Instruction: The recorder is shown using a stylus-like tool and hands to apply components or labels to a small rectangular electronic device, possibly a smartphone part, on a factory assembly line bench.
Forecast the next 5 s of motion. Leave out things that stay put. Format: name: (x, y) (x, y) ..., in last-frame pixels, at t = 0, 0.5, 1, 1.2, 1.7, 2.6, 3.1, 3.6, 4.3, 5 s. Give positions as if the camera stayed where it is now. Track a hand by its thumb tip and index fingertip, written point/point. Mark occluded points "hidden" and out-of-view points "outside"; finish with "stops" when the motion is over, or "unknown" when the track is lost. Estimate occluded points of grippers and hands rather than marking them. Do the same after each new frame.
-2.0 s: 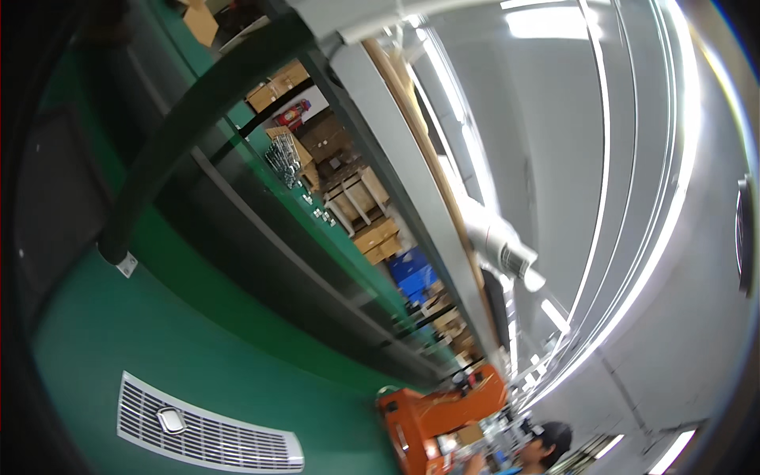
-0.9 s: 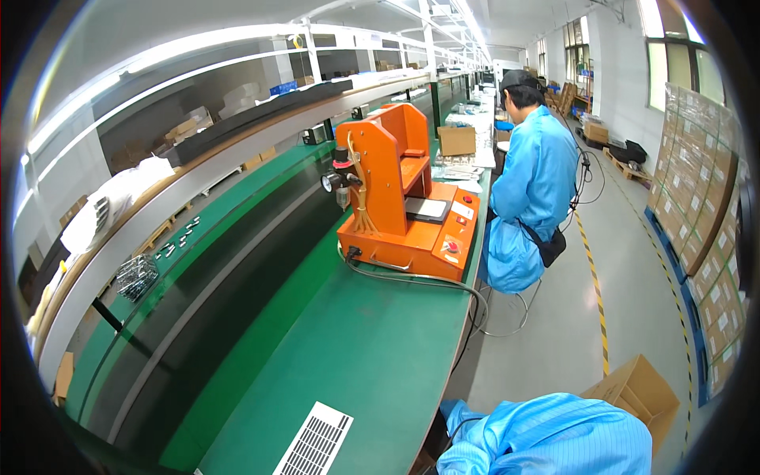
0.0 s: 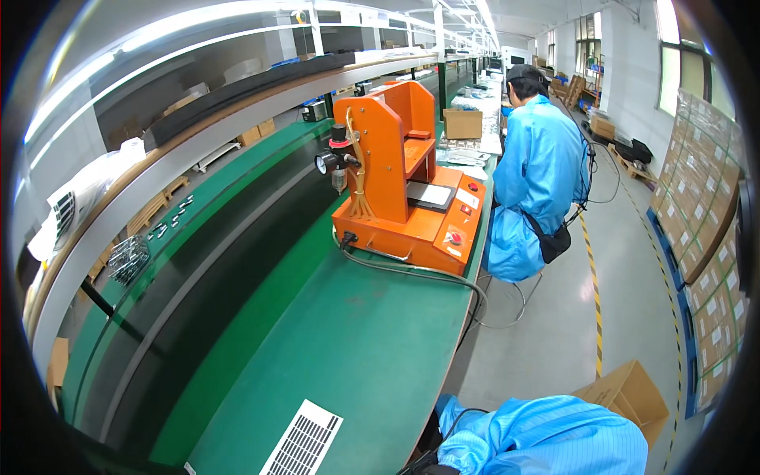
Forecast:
left hand: outside (252, 451)/(237, 446) (224, 432)/(223, 435) (220, 435)/(220, 434) (231, 433)/(231, 429) (241, 428)/(241, 429) (240, 429)/(240, 431) (217, 429)/(226, 428) (201, 433)/(209, 432) unknown
right hand: outside outside (375, 447)/(383, 437) (369, 451)/(377, 440) (368, 450)/(374, 440) (382, 443)/(387, 439) stops

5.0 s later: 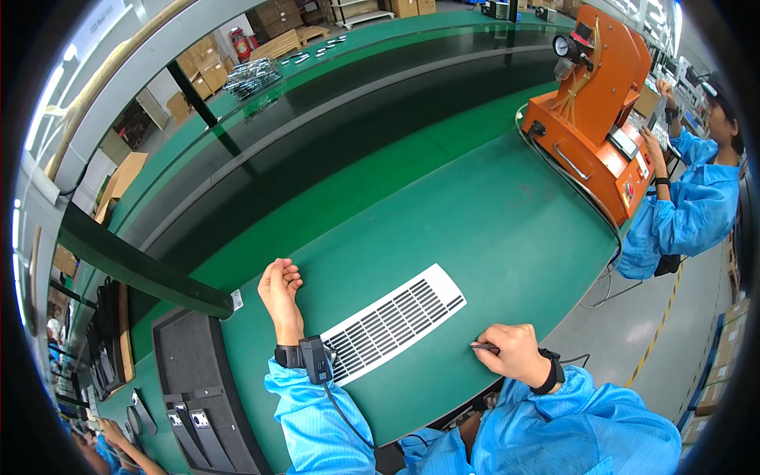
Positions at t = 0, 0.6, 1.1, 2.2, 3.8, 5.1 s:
black stylus-like tweezers: (484, 347) (427, 390) (406, 377) hidden (408, 404) (402, 404)
right hand: (478, 346)/(485, 346) (409, 407)/(399, 379) (375, 394)/(378, 356) (388, 388)/(383, 384) (405, 384)/(372, 419) (407, 380)/(359, 414)

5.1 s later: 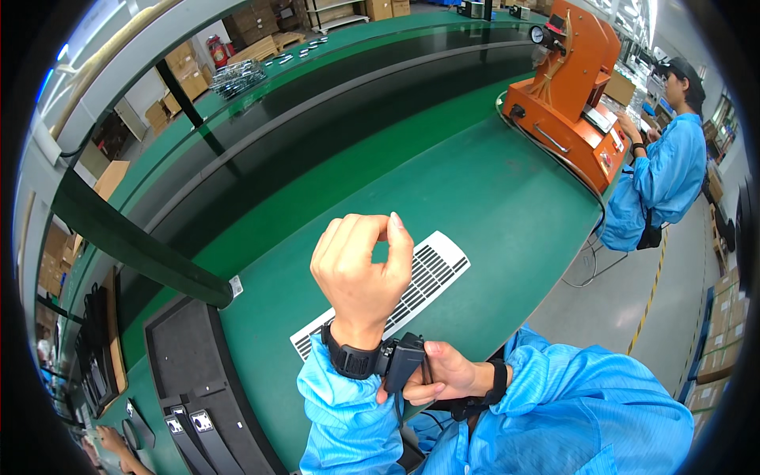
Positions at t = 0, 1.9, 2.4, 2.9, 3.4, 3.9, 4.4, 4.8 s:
black stylus-like tweezers: (425, 366) (428, 360) (427, 360) (440, 334) (421, 325) (411, 335) stops
left hand: (388, 219)/(386, 233) (400, 222)/(396, 233) (397, 221)/(394, 232) (398, 224)/(394, 233) (432, 236)/(425, 242) unknown
right hand: (427, 338)/(381, 384) (427, 339)/(383, 388) (427, 340)/(382, 388) (409, 359)/(396, 337) (407, 343)/(411, 331) (402, 347)/(406, 344) (401, 349)/(404, 343) (401, 351)/(388, 341)

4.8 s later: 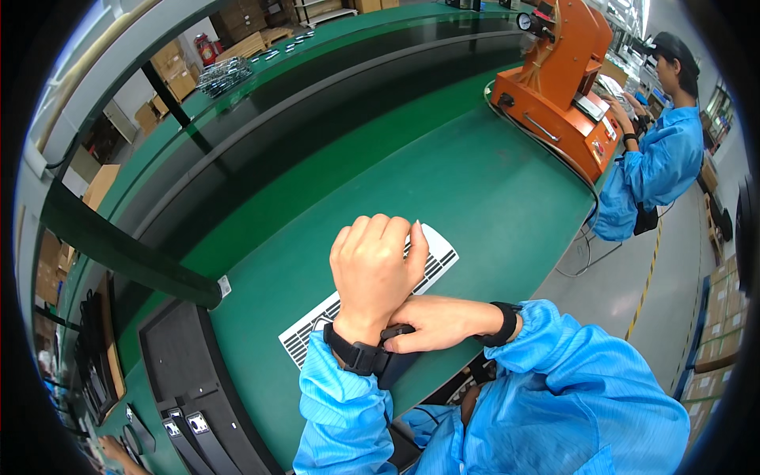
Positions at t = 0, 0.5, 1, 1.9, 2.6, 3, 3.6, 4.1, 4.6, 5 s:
black stylus-like tweezers: (398, 331) (385, 334) (374, 353) (385, 331) (380, 390) (355, 411) (359, 428) (406, 423) (415, 381) (409, 375)
left hand: (409, 226)/(402, 237) (375, 219)/(371, 231) (281, 207)/(287, 223) (300, 205)/(300, 220) (154, 300)/(198, 343) (121, 324)/(156, 377) (130, 391)/(181, 435) (207, 430)/(279, 425) (397, 310)/(368, 290) (366, 278)/(356, 269)
right hand: (389, 349)/(377, 338) (378, 367)/(379, 345) (346, 380)/(343, 358) (356, 358)/(356, 365) (358, 421)/(366, 436) (335, 436)/(312, 455) (358, 465)/(366, 467) (388, 458)/(381, 433) (404, 433)/(350, 375) (409, 393)/(366, 394)

